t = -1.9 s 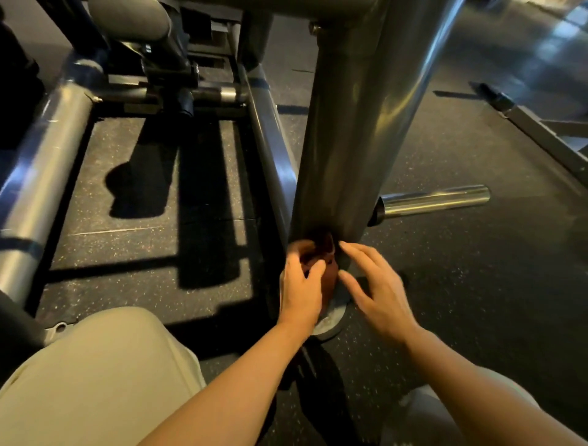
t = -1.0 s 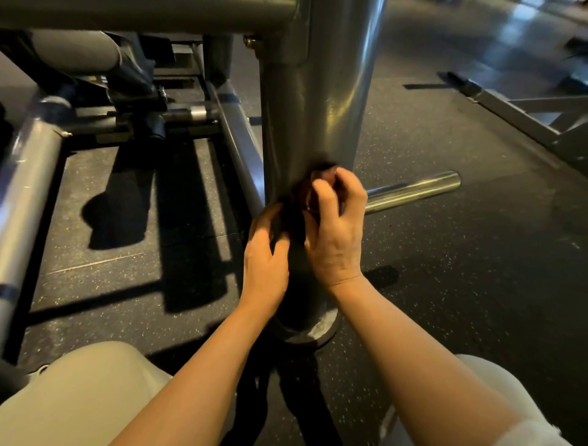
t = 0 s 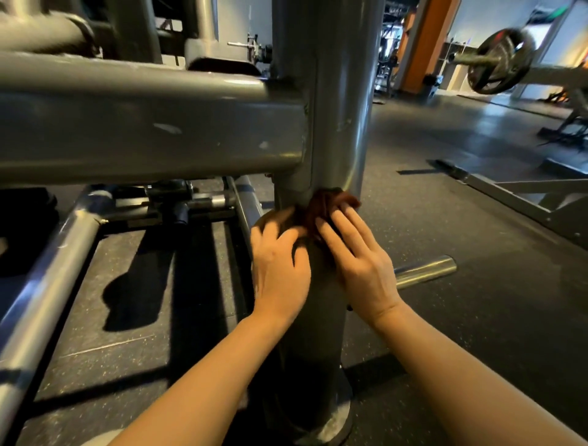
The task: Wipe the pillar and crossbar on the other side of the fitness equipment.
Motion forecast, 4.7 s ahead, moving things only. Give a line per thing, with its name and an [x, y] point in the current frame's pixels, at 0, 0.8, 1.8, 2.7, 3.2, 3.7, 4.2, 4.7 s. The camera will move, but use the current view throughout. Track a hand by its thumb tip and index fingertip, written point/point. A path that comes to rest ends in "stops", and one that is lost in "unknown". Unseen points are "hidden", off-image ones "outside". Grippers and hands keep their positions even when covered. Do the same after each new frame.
reddish-brown cleaning cloth: [329, 206] [337, 144] [322, 119] [257, 138] [313, 122] [214, 115] [173, 93] [123, 99]
left hand: [295, 242]/[302, 226] [293, 189]/[293, 120] [209, 163]/[227, 85] [218, 144]/[231, 87] [169, 177]/[180, 83] [134, 166]/[133, 81] [135, 140]/[126, 66] [74, 140]/[60, 76]
right hand: [332, 243]/[326, 215] [327, 192]/[328, 156] [312, 176]/[316, 126] [258, 193]/[243, 180] [292, 174]/[291, 136] [199, 188]/[188, 149] [150, 171]/[144, 139] [135, 184]/[120, 160]

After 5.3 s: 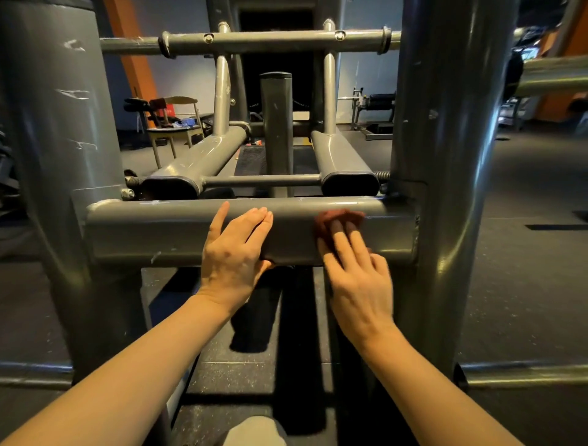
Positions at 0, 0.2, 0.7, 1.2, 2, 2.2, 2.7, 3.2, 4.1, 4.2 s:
reddish-brown cleaning cloth: [338, 221] [330, 218] [377, 227] [217, 234] [161, 274] [137, 265] [144, 253] [153, 261] [127, 286] [133, 267]
left hand: [260, 261]/[262, 213] [262, 258]/[263, 214] [265, 263]/[261, 212] [190, 264]/[174, 213] [147, 272]/[124, 248] [137, 264]/[105, 241] [155, 250]/[134, 239] [165, 258]/[153, 251] [134, 278]/[120, 278] [149, 261]/[136, 259]
right hand: [345, 268]/[330, 249] [322, 269]/[315, 248] [361, 278]/[358, 243] [228, 277]/[215, 251] [187, 290]/[183, 247] [239, 250]/[214, 215] [231, 248]/[194, 222] [227, 246]/[195, 222] [225, 241]/[192, 219] [225, 238]/[192, 219]

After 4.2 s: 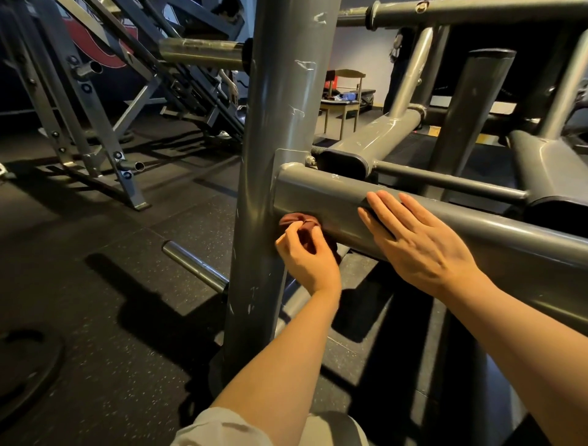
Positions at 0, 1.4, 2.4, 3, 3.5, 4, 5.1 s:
reddish-brown cleaning cloth: [301, 227] [362, 182] [408, 203] [542, 220] [464, 192] [415, 183] [563, 229]
left hand: [315, 227]/[305, 222] [356, 186]/[361, 174] [375, 206]/[382, 185] [398, 230]/[406, 201] [379, 235]/[403, 207] [367, 204]/[386, 191] [439, 269]/[477, 229]
right hand: [393, 233]/[367, 203] [403, 213]/[419, 178] [397, 214]/[411, 191] [558, 280]/[548, 222] [461, 236]/[462, 187] [386, 207]/[399, 180] outside/[569, 236]

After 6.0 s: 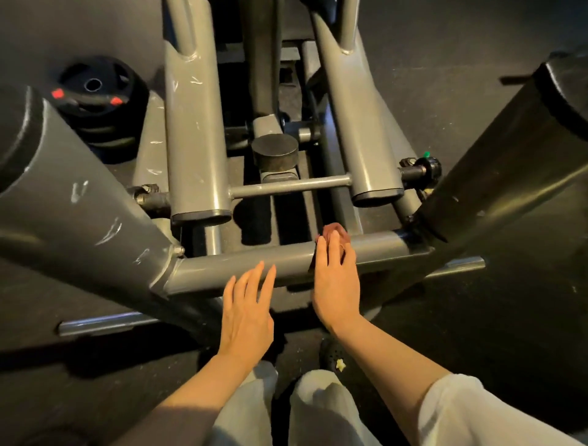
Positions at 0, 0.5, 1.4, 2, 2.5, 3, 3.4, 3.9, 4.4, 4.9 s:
reddish-brown cleaning cloth: [334, 234] [193, 252] [444, 221] [517, 195] [532, 185] [498, 179] [495, 177] [469, 193] [462, 193] [437, 215]
left hand: [263, 323]/[268, 271] [191, 343]/[176, 289] [427, 208]/[439, 187] [519, 185]/[543, 163] [548, 185]/[562, 157] [513, 185]/[531, 165] [500, 174]/[508, 161] [467, 189]/[478, 181] [465, 196]/[464, 173] [426, 207]/[434, 194]
right hand: [321, 286]/[325, 241] [181, 315]/[177, 259] [503, 238]/[496, 206] [570, 205]/outside [558, 181]/[567, 153] [569, 187]/outside [571, 189]/outside [573, 184]/outside [538, 219]/[585, 133] [539, 207]/outside

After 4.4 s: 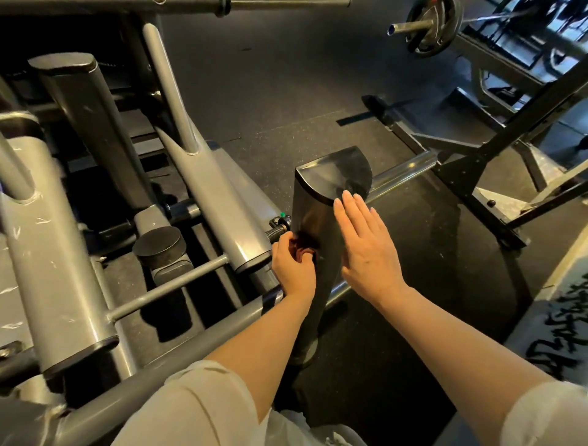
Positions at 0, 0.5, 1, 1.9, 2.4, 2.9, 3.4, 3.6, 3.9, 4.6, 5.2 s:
reddish-brown cleaning cloth: [302, 250] [298, 268] [287, 261] [321, 276] [336, 302] [318, 288] [327, 278] [327, 298] [314, 307] [304, 278] [237, 305]
left hand: [305, 251]/[298, 236] [289, 265]/[290, 254] [292, 264]/[284, 254] [325, 271]/[316, 267] [312, 282]/[305, 262] [298, 286]/[295, 256] [295, 288]/[292, 255] [299, 288]/[299, 274] [313, 299]/[313, 292] [288, 267]/[297, 250] [222, 302]/[227, 292]
right hand: [345, 259]/[340, 202] [340, 252]/[340, 201] [349, 253]/[340, 200] [362, 257]/[362, 207] [342, 281]/[346, 254] [321, 287]/[319, 272] [322, 268]/[321, 264] [337, 285]/[339, 281] [318, 306]/[320, 296] [309, 286]/[307, 273] [243, 314]/[241, 306]

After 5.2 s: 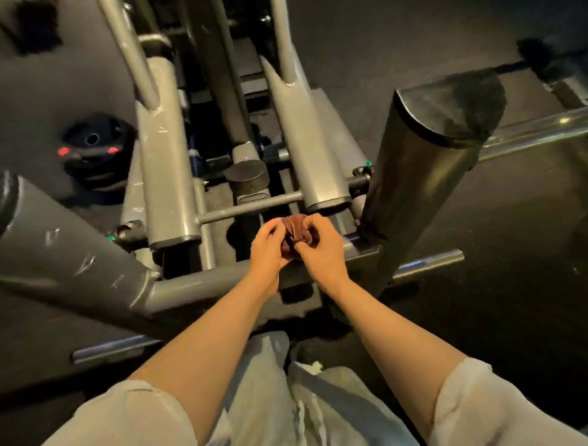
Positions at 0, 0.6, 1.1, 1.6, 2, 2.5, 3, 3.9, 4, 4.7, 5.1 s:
reddish-brown cleaning cloth: [295, 235] [23, 281] [45, 239] [56, 261] [71, 254] [86, 292] [78, 278] [96, 275] [69, 275] [107, 289] [113, 241]
left hand: [282, 228]/[289, 221] [10, 323]/outside [4, 303]/outside [2, 309]/outside [17, 315]/outside [18, 316]/outside [70, 345]/[17, 291] [72, 350]/[40, 291] [72, 353]/[40, 294] [90, 353]/[62, 300] [93, 355]/[65, 299]
right hand: [298, 244]/[298, 234] [47, 288]/[19, 273] [40, 247]/[48, 214] [48, 272]/[55, 238] [64, 263]/[65, 230] [91, 303]/[88, 265] [73, 284]/[76, 264] [93, 300]/[94, 265] [70, 293]/[61, 265] [106, 301]/[98, 289] [94, 273]/[93, 240]

